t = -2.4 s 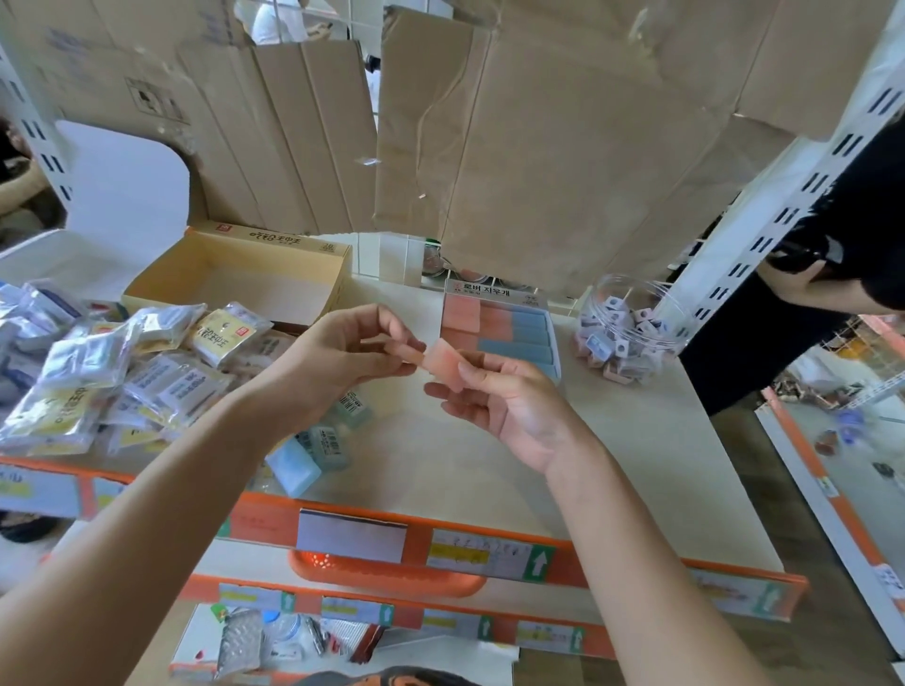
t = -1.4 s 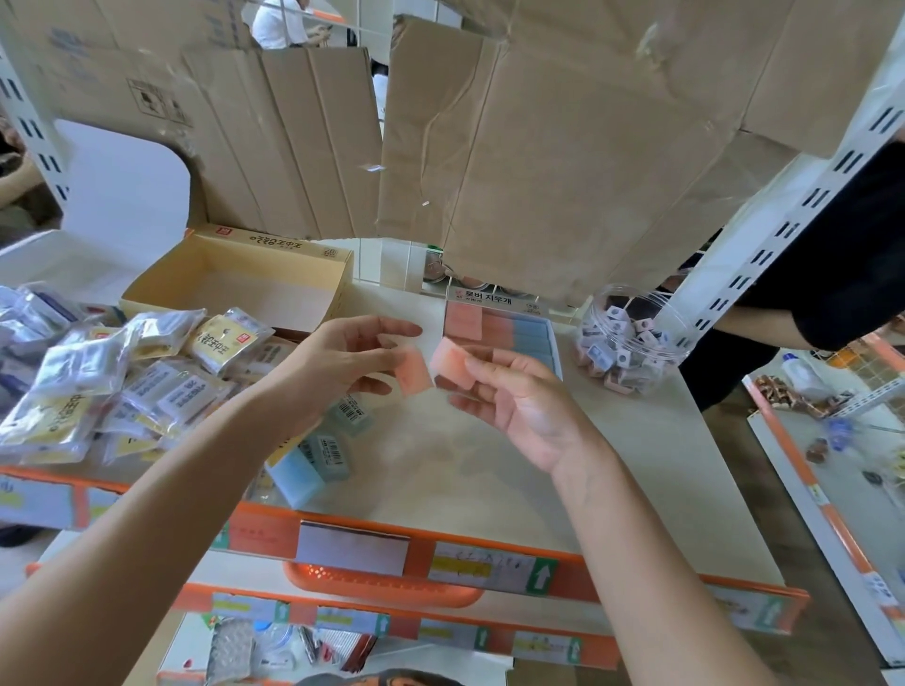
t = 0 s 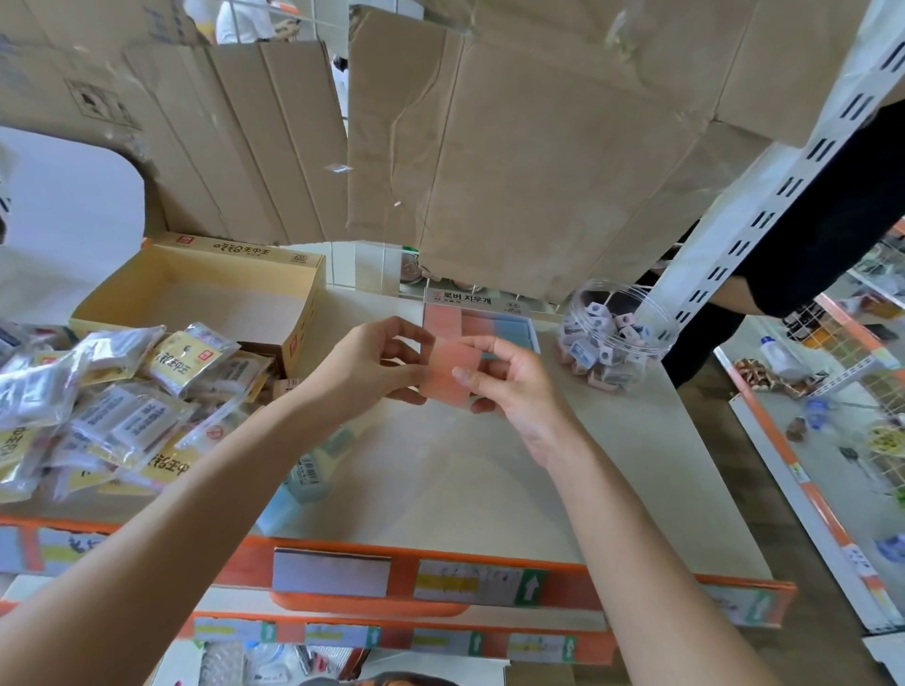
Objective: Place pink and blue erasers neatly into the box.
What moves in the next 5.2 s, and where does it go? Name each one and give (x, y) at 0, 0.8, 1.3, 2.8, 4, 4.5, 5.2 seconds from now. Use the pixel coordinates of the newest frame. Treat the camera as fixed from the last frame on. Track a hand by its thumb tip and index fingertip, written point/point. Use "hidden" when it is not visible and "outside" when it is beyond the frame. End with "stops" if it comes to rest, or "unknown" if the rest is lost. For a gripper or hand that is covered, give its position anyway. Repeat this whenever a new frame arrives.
pink eraser: (447, 388) (444, 370) stops
pink eraser: hidden hidden hidden (316, 394) (316, 394) (324, 384) (389, 371)
left hand: (426, 369)/(435, 345) (409, 342)/(418, 321) (405, 344)/(421, 332) (337, 358)/(352, 337) (374, 351)/(378, 328) (337, 359)/(364, 340) (426, 381)/(429, 279)
right hand: (448, 371)/(452, 341) (445, 347)/(458, 336) (451, 353)/(457, 345) (443, 368)/(438, 353) (412, 364)/(418, 357) (418, 367)/(424, 361) (417, 360)/(417, 359)

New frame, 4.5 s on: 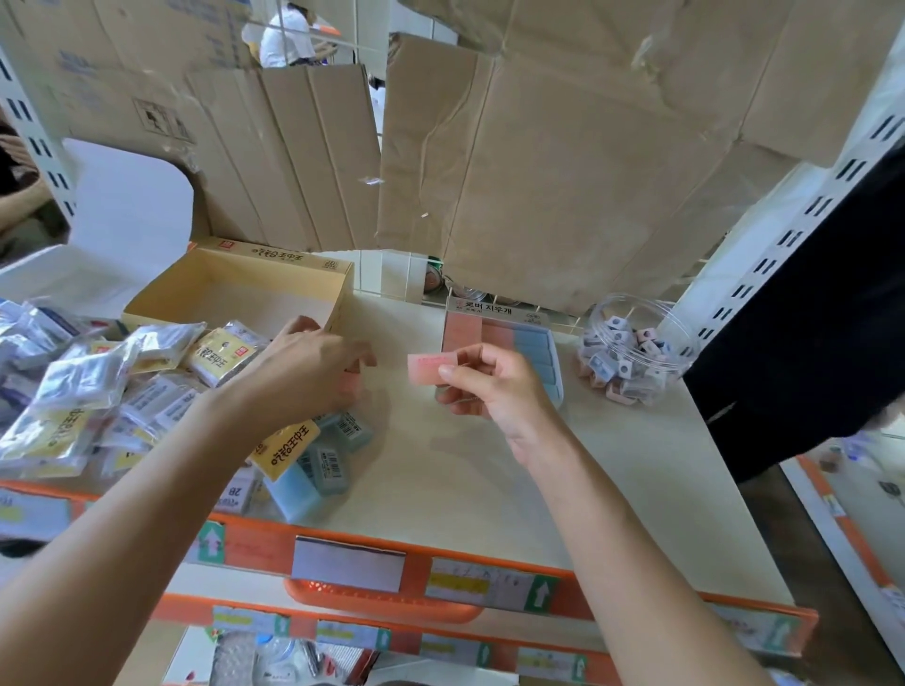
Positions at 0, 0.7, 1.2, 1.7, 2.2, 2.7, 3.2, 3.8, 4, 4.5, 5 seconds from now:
pink eraser: (431, 368) (433, 363) (469, 338) (491, 333) (507, 323) (501, 330) stops
pink eraser: (348, 383) (411, 372) (451, 365) (486, 361) (508, 341) (506, 348) (499, 344) stops
blue eraser: (351, 430) (351, 430) (351, 430) (351, 430) (351, 430) (351, 430) (351, 430) (351, 430) (351, 430) (361, 422) (418, 404)
left hand: (362, 361)/(388, 343) (446, 385)/(453, 286) (443, 382)/(445, 350) (475, 378)/(464, 354) (460, 346)/(469, 318) (462, 345)/(471, 317) (462, 346)/(471, 317) (442, 313)/(460, 304) (406, 385)/(417, 369) (374, 431)/(389, 417) (450, 387)/(442, 411)
right hand: (438, 371)/(444, 365) (437, 364)/(438, 363) (474, 339)/(473, 342) (495, 334)/(497, 338) (514, 320)/(515, 323) (502, 322)/(522, 316) (498, 339)/(512, 333) (511, 328)/(514, 323) (479, 355)/(476, 343) (458, 391)/(457, 376) (428, 406)/(425, 381)

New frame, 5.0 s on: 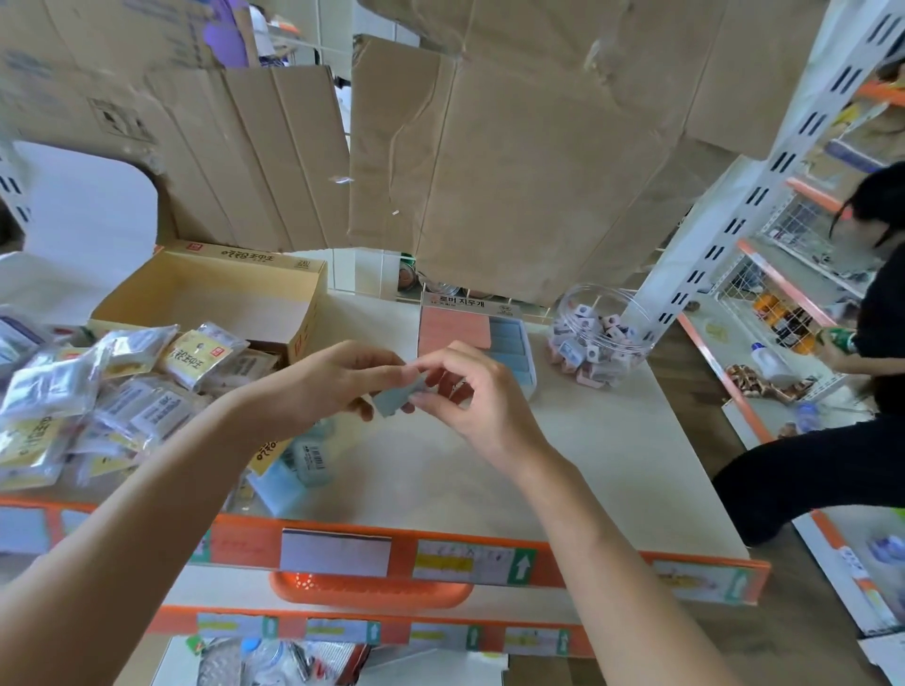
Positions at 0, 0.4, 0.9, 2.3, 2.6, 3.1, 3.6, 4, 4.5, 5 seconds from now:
blue eraser: (397, 395) (414, 368) (402, 383) (420, 382) (419, 364) (437, 354) (493, 341) (478, 350) stops
blue eraser: (310, 414) (310, 414) (303, 408) (407, 396) (419, 388) (430, 375) (489, 363) (477, 369) stops
left hand: (427, 376)/(421, 400) (393, 369)/(398, 359) (324, 416)/(335, 396) (403, 369)/(422, 359) (419, 377)/(429, 349) (428, 338)/(426, 342) (433, 331)/(442, 318) (433, 359)/(439, 334) stops
right hand: (408, 396)/(403, 373) (419, 381)/(423, 358) (410, 391)/(407, 375) (429, 373)/(422, 354) (430, 358)/(430, 351) (446, 360)/(442, 357) (494, 348)/(500, 347) (480, 348)/(487, 355) (485, 346)/(489, 347) (489, 352)/(493, 348)

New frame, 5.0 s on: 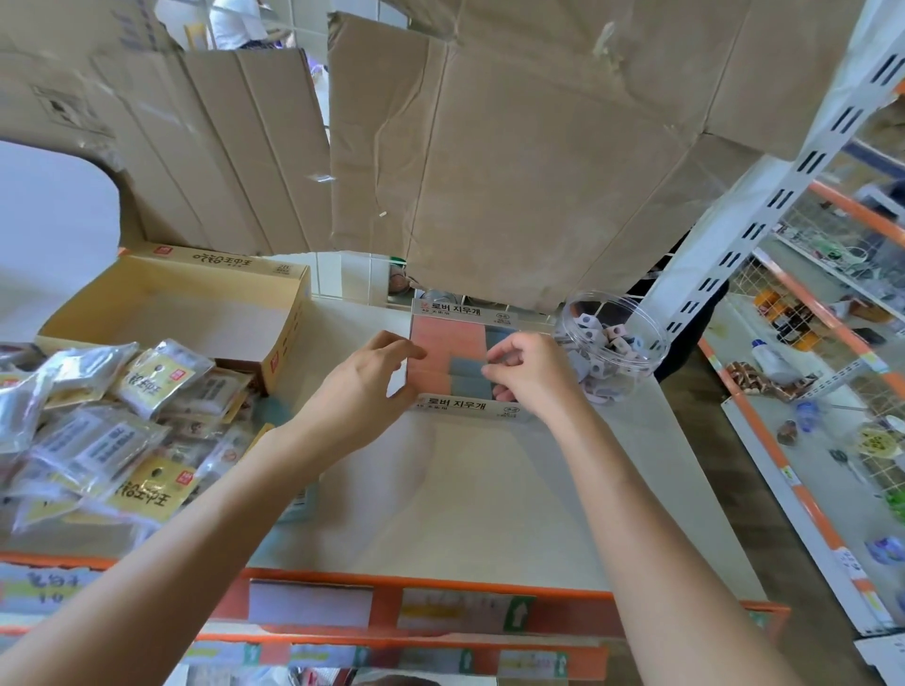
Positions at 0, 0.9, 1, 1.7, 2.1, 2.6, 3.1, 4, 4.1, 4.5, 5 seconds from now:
blue eraser: (300, 504) (304, 489) (325, 479) (364, 433) (354, 434) (335, 448) (343, 456) (419, 401) (425, 394) (464, 368) (513, 330)
blue eraser: (248, 536) (248, 536) (248, 536) (248, 536) (248, 536) (248, 536) (259, 519) (400, 439) (415, 442) (454, 395) (504, 355)
left hand: (420, 377)/(427, 347) (324, 506)/(347, 451) (340, 486)/(362, 438) (362, 417)/(385, 397) (356, 423)/(355, 405) (255, 538)/(284, 500) (284, 549)/(306, 518) (394, 453)/(411, 392) (410, 448)/(426, 386) (444, 395)/(453, 347) (458, 354)/(461, 322)
right hand: (484, 366)/(488, 363) (411, 411)/(407, 410) (403, 424)/(397, 418) (382, 425)/(393, 405) (370, 418)/(374, 405) (360, 435)/(352, 428) (359, 455)/(358, 433) (425, 396)/(418, 382) (432, 388)/(426, 374) (460, 381)/(465, 358) (512, 338)/(514, 324)

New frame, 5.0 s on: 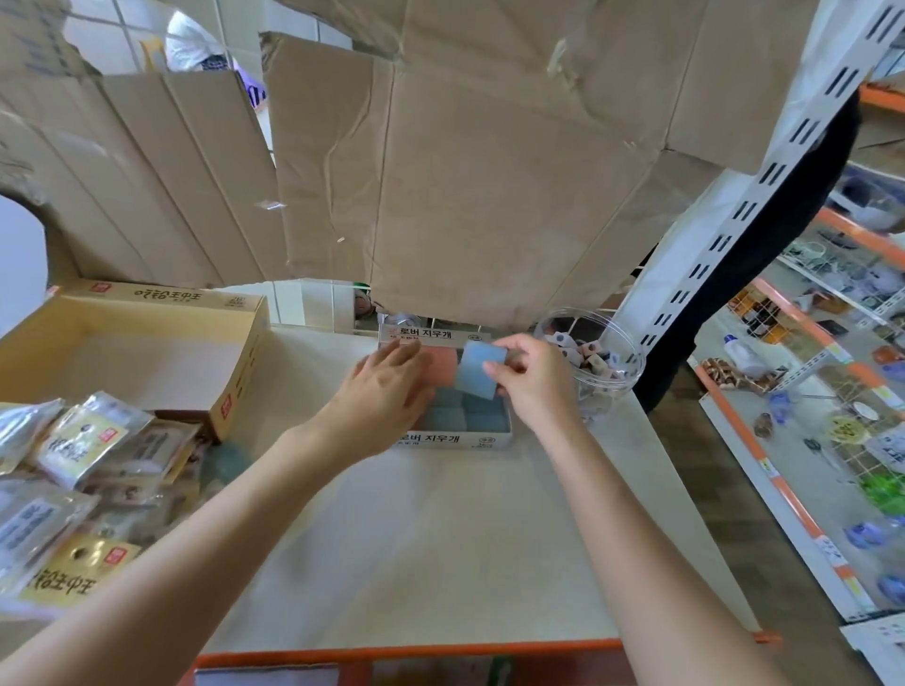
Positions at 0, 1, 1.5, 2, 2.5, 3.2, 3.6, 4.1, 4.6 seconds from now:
blue eraser: (226, 463) (226, 463) (226, 463) (226, 463) (236, 459) (250, 454) (322, 451) (305, 459) (301, 486)
left hand: (428, 383)/(431, 348) (433, 384)/(426, 350) (429, 389)/(428, 351) (429, 387)/(427, 348) (336, 414)/(348, 391) (240, 444)/(272, 440) (326, 453)/(340, 436) (286, 475)/(304, 439) (225, 590)/(263, 518)
right hand: (484, 362)/(486, 348) (479, 354)/(496, 327) (475, 383)/(485, 350) (477, 381)/(480, 344) (432, 392)/(424, 368) (391, 432)/(379, 414) (340, 455)/(335, 438) (321, 462)/(299, 437) (318, 485)/(300, 466)

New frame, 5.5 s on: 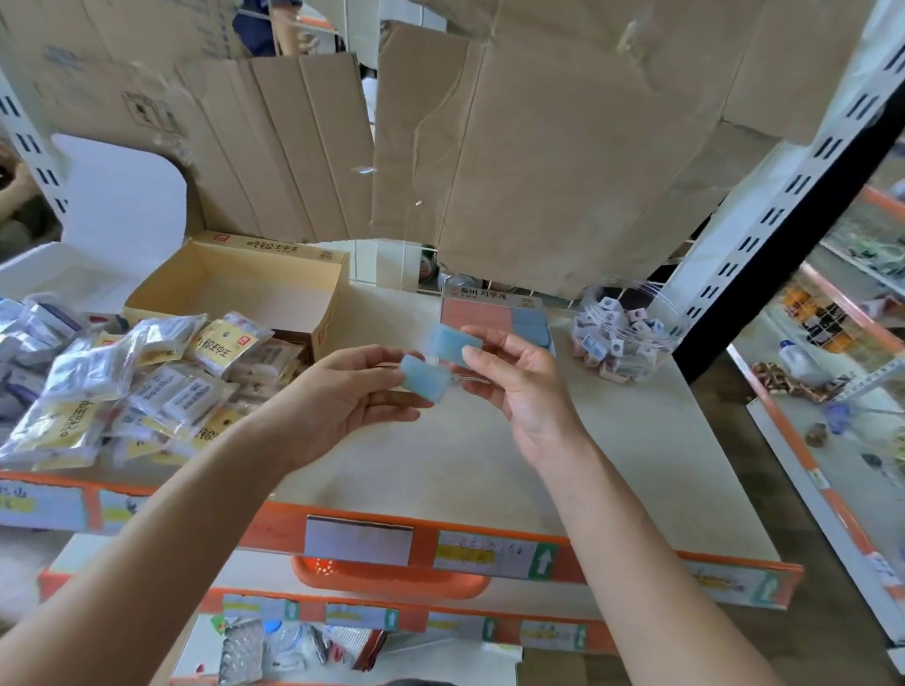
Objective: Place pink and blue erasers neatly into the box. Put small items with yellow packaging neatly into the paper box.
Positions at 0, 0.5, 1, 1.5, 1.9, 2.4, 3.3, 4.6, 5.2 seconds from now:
blue eraser: (457, 347) (469, 342) (502, 324) (518, 341) (537, 329) (541, 340) (531, 347) stops
blue eraser: (424, 378) (448, 361) (482, 358) (511, 367) (527, 355) (539, 363) stops
left hand: (408, 372)/(422, 362) (443, 320)/(448, 331) (463, 368)/(469, 346) (494, 366)/(498, 340) (502, 346)/(503, 323) (493, 345)/(489, 332) (492, 344)/(490, 319) (123, 252)/(147, 250) (125, 314)/(140, 316)
right hand: (457, 352)/(460, 330) (472, 348)/(475, 334) (506, 332)/(508, 314) (514, 347)/(521, 337) (532, 348)/(542, 326) (538, 347)/(541, 334) (547, 352)/(538, 329) (297, 298)/(299, 275) (132, 309)/(152, 310)

